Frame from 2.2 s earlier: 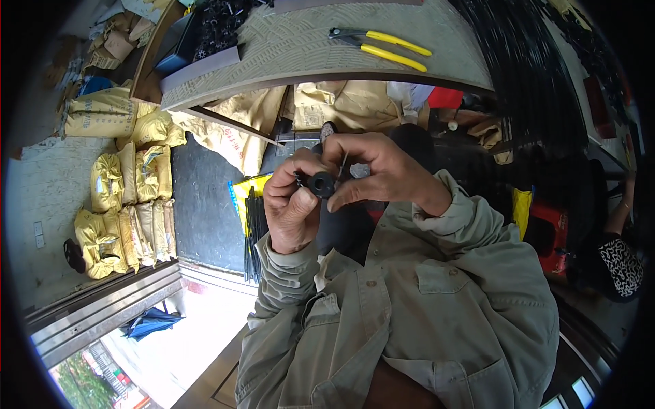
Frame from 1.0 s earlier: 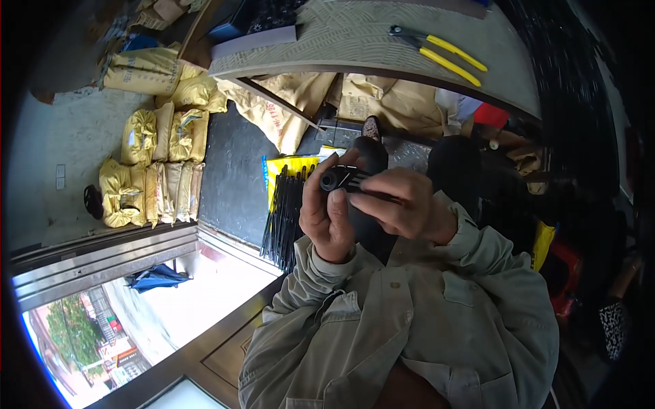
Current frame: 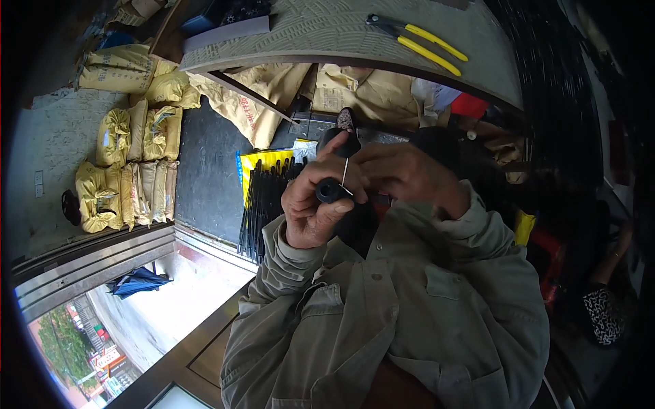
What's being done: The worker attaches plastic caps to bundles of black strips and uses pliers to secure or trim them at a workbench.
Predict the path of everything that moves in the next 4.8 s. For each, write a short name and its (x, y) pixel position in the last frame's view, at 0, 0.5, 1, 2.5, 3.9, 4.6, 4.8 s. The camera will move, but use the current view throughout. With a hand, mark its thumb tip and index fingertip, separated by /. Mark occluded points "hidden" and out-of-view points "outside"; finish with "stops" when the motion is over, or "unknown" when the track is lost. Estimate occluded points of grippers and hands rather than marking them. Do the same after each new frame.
yellow-handled end-cutting pliers: (412, 40) (410, 32) (388, 141) (394, 220) (438, 16) outside outside
bundle of black strips with plastic cap: (330, 190) (312, 176) (308, 176) (337, 220) (311, 159) (301, 142) (306, 150)
left hand: (346, 213)/(349, 177) (298, 191)/(336, 168) (293, 183)/(333, 169) (361, 255)/(371, 195) (293, 174)/(331, 140) (282, 146)/(323, 131) (286, 155)/(328, 138)
right hand: (374, 171)/(357, 155) (424, 45)/(438, 42) (415, 107)/(399, 100) (435, 237)/(412, 205) (417, 43)/(416, 44) outside outside

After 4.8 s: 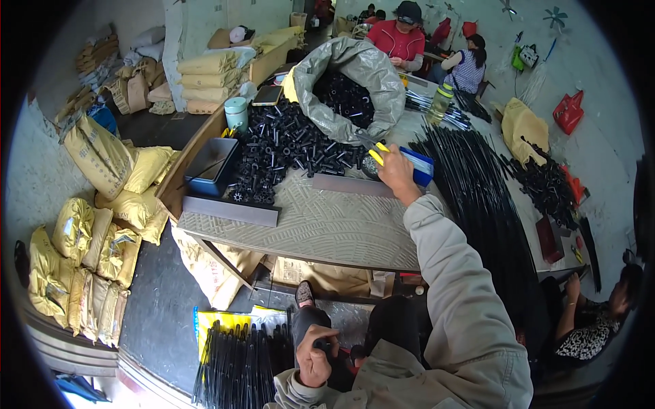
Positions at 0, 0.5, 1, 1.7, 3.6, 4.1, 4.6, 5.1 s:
yellow-handled end-cutting pliers: (376, 150) (406, 286) (403, 348) (390, 338) (385, 354) (389, 357) (398, 243) (409, 244)
bundle of black strips with plastic cap: (322, 345) (346, 348) (364, 372) (357, 372) (340, 366) (341, 365) (222, 373) (230, 368)
left hand: (315, 352)/(333, 333) (336, 356)/(357, 336) (361, 382)/(370, 360) (355, 384)/(363, 357) (331, 372)/(351, 346) (340, 377)/(353, 352) unknown
right hand: (381, 165)/(382, 160) (381, 326)/(379, 317) (378, 372)/(381, 362) (369, 370)/(372, 358) (402, 346)/(394, 339) (409, 365)/(400, 360) (402, 257)/(409, 239) (459, 211)/(468, 210)

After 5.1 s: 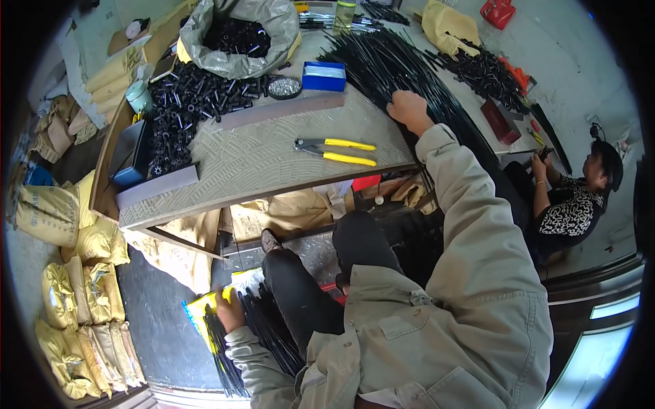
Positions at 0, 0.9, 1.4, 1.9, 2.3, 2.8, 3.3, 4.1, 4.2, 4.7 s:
uncapped bundle of hinged black strips: hidden (400, 90) (452, 40) (456, 42) (378, 33) (320, 111) (329, 122) (340, 132) (335, 133) (316, 132)
left hand: (230, 292)/(219, 287) (401, 153)/(389, 125) (424, 140)/(405, 108) (403, 162)/(400, 140) (397, 178)/(389, 157) (313, 61)/(324, 62) (325, 92)/(329, 76) (340, 93)/(340, 77) (336, 94)/(333, 80) (334, 108)/(327, 85)
right hand: (388, 105)/(399, 102) (388, 97)/(392, 102) (443, 38)/(446, 43) outside (369, 28)/(365, 38) (338, 185)/(330, 173) (352, 147)/(337, 152) (367, 138)/(360, 144) (367, 129)/(363, 136) (383, 88)/(391, 92)

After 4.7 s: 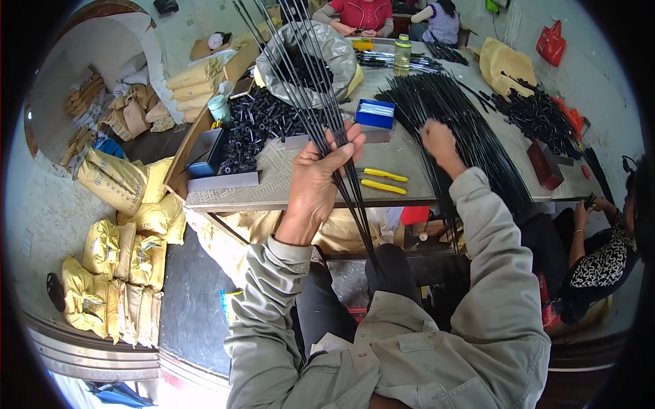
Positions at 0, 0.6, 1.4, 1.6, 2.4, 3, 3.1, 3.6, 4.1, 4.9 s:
uncapped bundle of hinged black strips: (336, 158) (333, 161) (318, 189) (314, 194) (322, 176) stops
left hand: (349, 142)/(347, 124) (308, 171)/(299, 154) (311, 146)/(313, 139) (287, 136)/(297, 119) (328, 211)/(332, 177) (330, 212)/(333, 179) (327, 218)/(333, 183) (328, 212)/(333, 176) (330, 205)/(330, 168) (330, 207)/(327, 170)
right hand: (423, 127)/(430, 131) (343, 181)/(332, 189) (330, 239)/(321, 237) (322, 237)/(315, 237) (354, 100)/(353, 103) (378, 105)/(377, 105) (375, 109)/(375, 110) (373, 110)/(373, 111) (376, 108)/(377, 106) (338, 129)/(336, 129)

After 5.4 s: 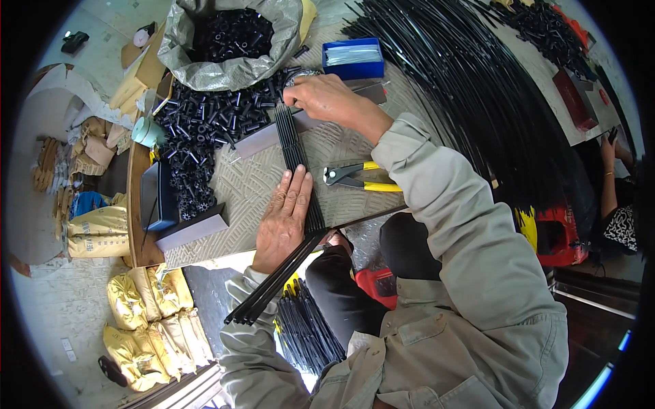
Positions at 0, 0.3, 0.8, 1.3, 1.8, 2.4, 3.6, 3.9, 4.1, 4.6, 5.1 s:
right hand: (299, 103)/(295, 104) (301, 103)/(300, 101) (313, 98)/(312, 98) (306, 101)/(303, 102) (297, 102)/(294, 101) (355, 48)/(355, 48) (321, 97)/(314, 100) (316, 99)/(311, 102) (316, 99)/(310, 102) (314, 99)/(309, 102) (311, 98)/(310, 101)

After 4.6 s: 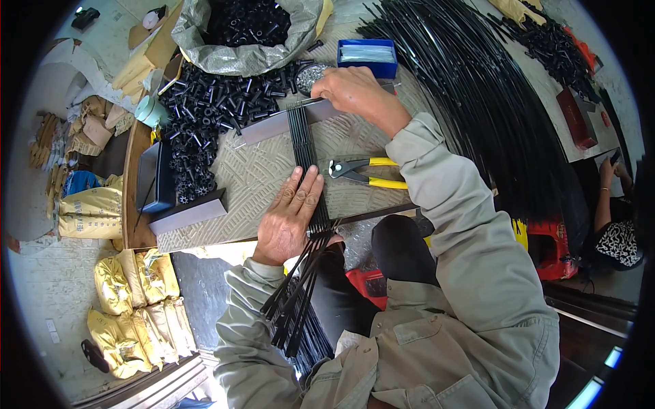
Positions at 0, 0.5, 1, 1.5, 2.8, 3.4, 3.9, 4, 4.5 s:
uncapped bundle of hinged black strips: (311, 187) (312, 188) hidden hidden (315, 189) (320, 179) (314, 182) (310, 194) (317, 248)
right hand: (326, 93)/(321, 95) (324, 91)/(322, 95) (321, 92)/(318, 95) (314, 95)/(315, 95) (308, 90)/(308, 89) (378, 48)/(375, 49) (390, 31)/(386, 30) (383, 32)/(382, 30) (397, 118)/(387, 118)

